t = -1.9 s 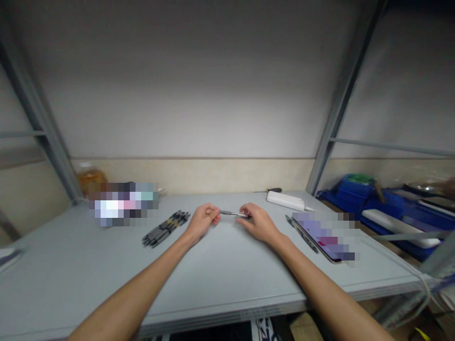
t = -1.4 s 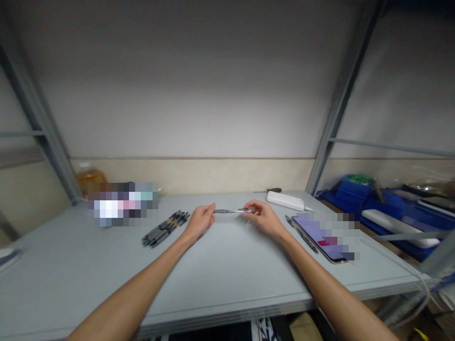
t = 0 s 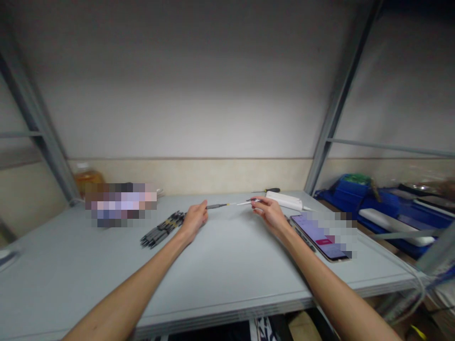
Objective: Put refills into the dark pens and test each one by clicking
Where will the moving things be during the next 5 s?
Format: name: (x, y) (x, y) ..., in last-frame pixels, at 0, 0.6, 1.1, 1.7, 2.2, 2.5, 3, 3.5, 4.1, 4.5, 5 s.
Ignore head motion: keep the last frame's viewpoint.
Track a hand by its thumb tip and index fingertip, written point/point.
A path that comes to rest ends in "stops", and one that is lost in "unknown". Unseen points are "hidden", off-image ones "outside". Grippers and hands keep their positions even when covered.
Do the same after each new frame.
left hand: (209, 200)/(204, 215) (210, 201)/(205, 217) (217, 204)/(214, 218) (216, 206)/(213, 210) (217, 207)/(214, 210) (217, 208)/(213, 211) (218, 209)/(213, 212) (216, 209)/(214, 209) (219, 211)/(219, 211) stops
right hand: (252, 203)/(252, 199) (248, 206)/(248, 202) (241, 212)/(241, 210) (242, 209)/(241, 205) (243, 205)/(241, 209) (244, 205)/(244, 218) (241, 211)/(242, 218) (240, 214)/(238, 209) (243, 209)/(244, 221) (242, 208)/(241, 205) (244, 210)/(249, 218)

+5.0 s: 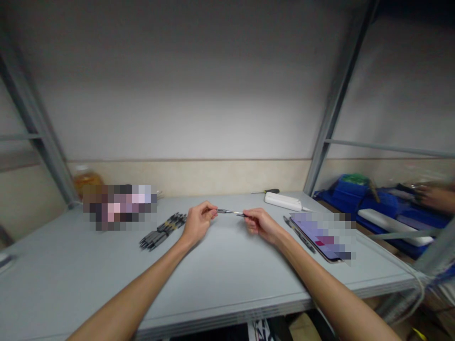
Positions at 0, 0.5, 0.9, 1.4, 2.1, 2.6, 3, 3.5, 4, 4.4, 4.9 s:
dark click pen: (232, 212) (238, 215) (263, 209) (260, 206) (260, 209) (260, 215) (263, 221) (263, 224) hidden hidden hidden
left hand: (218, 211)/(218, 211) (233, 229)/(238, 222) (210, 219)/(215, 215) (196, 219)/(199, 215) (190, 215)/(194, 214) (189, 215)/(193, 214) (188, 215)/(192, 214) (186, 214)/(191, 215) (187, 215)/(192, 213) (188, 217)/(192, 217) (188, 218)/(191, 219)
right hand: (243, 212)/(248, 220) (251, 199)/(248, 202) (266, 185)/(267, 198) (260, 182)/(266, 195) (258, 183)/(265, 195) (251, 200)/(249, 203) (257, 220)/(257, 213) (255, 220)/(257, 219) (276, 216)/(273, 218) (285, 217)/(280, 218) (285, 219)/(283, 222)

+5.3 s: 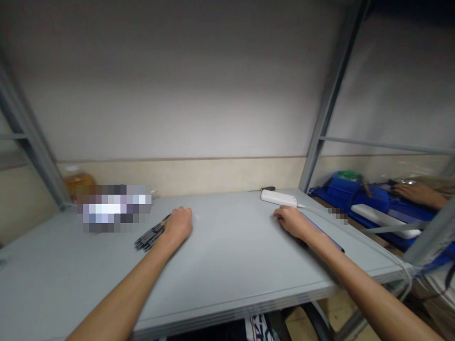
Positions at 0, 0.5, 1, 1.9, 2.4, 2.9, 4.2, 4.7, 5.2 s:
dark click pen: hidden hidden (204, 228) (225, 220) (227, 224) (227, 224) (226, 218) (226, 219) (223, 212)
left hand: (183, 218)/(187, 218) (185, 219)/(189, 218) (217, 224)/(222, 219) (225, 223)/(223, 224) (225, 224)/(221, 230) (225, 222)/(221, 237) (221, 217)/(222, 221) (222, 215)/(222, 219) (215, 209)/(213, 213)
right hand: (283, 219)/(274, 217) (273, 218)/(266, 215) (225, 229)/(223, 222) (229, 220)/(232, 223) (228, 221)/(232, 224) (228, 217)/(231, 223) (232, 214)/(236, 219) (233, 215)/(237, 220) (229, 215)/(229, 214)

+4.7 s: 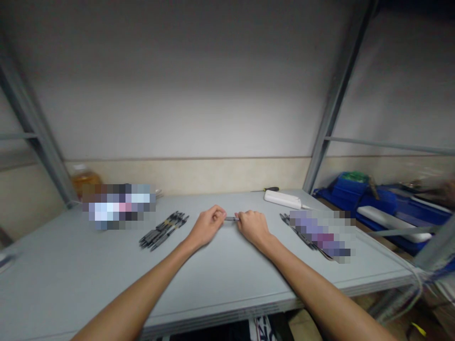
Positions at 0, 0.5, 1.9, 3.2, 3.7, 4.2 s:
dark click pen: (230, 219) (227, 212) (228, 207) (225, 204) (228, 207) (230, 208)
left hand: (226, 214)/(226, 219) (220, 209)/(217, 213) (211, 201)/(205, 215) (207, 199)/(202, 214) (210, 201)/(205, 215) (217, 206)/(215, 211)
right hand: (237, 215)/(241, 220) (233, 215)/(233, 214) (242, 207)/(241, 203) (246, 202)/(246, 200) (240, 208)/(240, 205) (244, 200)/(246, 219)

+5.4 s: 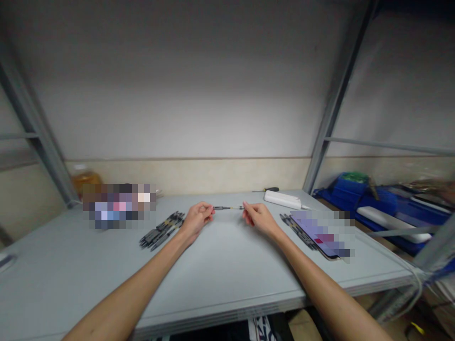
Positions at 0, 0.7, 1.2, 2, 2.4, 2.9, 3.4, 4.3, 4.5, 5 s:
dark click pen: (228, 207) (228, 210) (228, 209) (231, 214) (237, 206) (262, 208) (255, 205) stops
left hand: (217, 207)/(213, 209) (217, 209)/(212, 210) (216, 208)/(212, 210) (218, 211)/(215, 215) (226, 217)/(225, 209) (217, 220)/(219, 222) (217, 224)/(220, 228) stops
right hand: (242, 203)/(242, 216) (239, 209)/(244, 219) (238, 209)/(237, 210) (241, 212)/(241, 219) (253, 194)/(251, 201) (266, 183)/(265, 193) (257, 178)/(260, 191) (253, 179)/(258, 191) stops

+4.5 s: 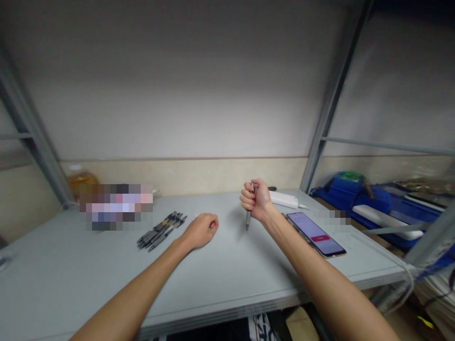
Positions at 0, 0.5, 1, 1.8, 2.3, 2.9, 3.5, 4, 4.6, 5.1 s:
dark click pen: (250, 206) (251, 205) (256, 212) (283, 223) (286, 226) (290, 230) stops
dark click pen: hidden hidden hidden hidden (167, 234) (167, 234) (179, 232) (223, 221) (230, 221) (230, 225)
left hand: (215, 225)/(217, 230) (216, 226)/(218, 230) (216, 226)/(218, 230) (215, 226)/(217, 230) (215, 226)/(217, 230) (198, 219)/(204, 213) (197, 220)/(205, 214) (223, 220)/(223, 215) (228, 222)/(224, 225) (229, 221)/(224, 237)
right hand: (250, 179)/(255, 190) (249, 179)/(252, 190) (247, 210)/(249, 210) (280, 216)/(280, 216) (283, 216)/(279, 215) (250, 216)/(249, 212) (232, 226)/(228, 221) (227, 222)/(229, 222) (231, 222)/(235, 225) (231, 217)/(235, 223)

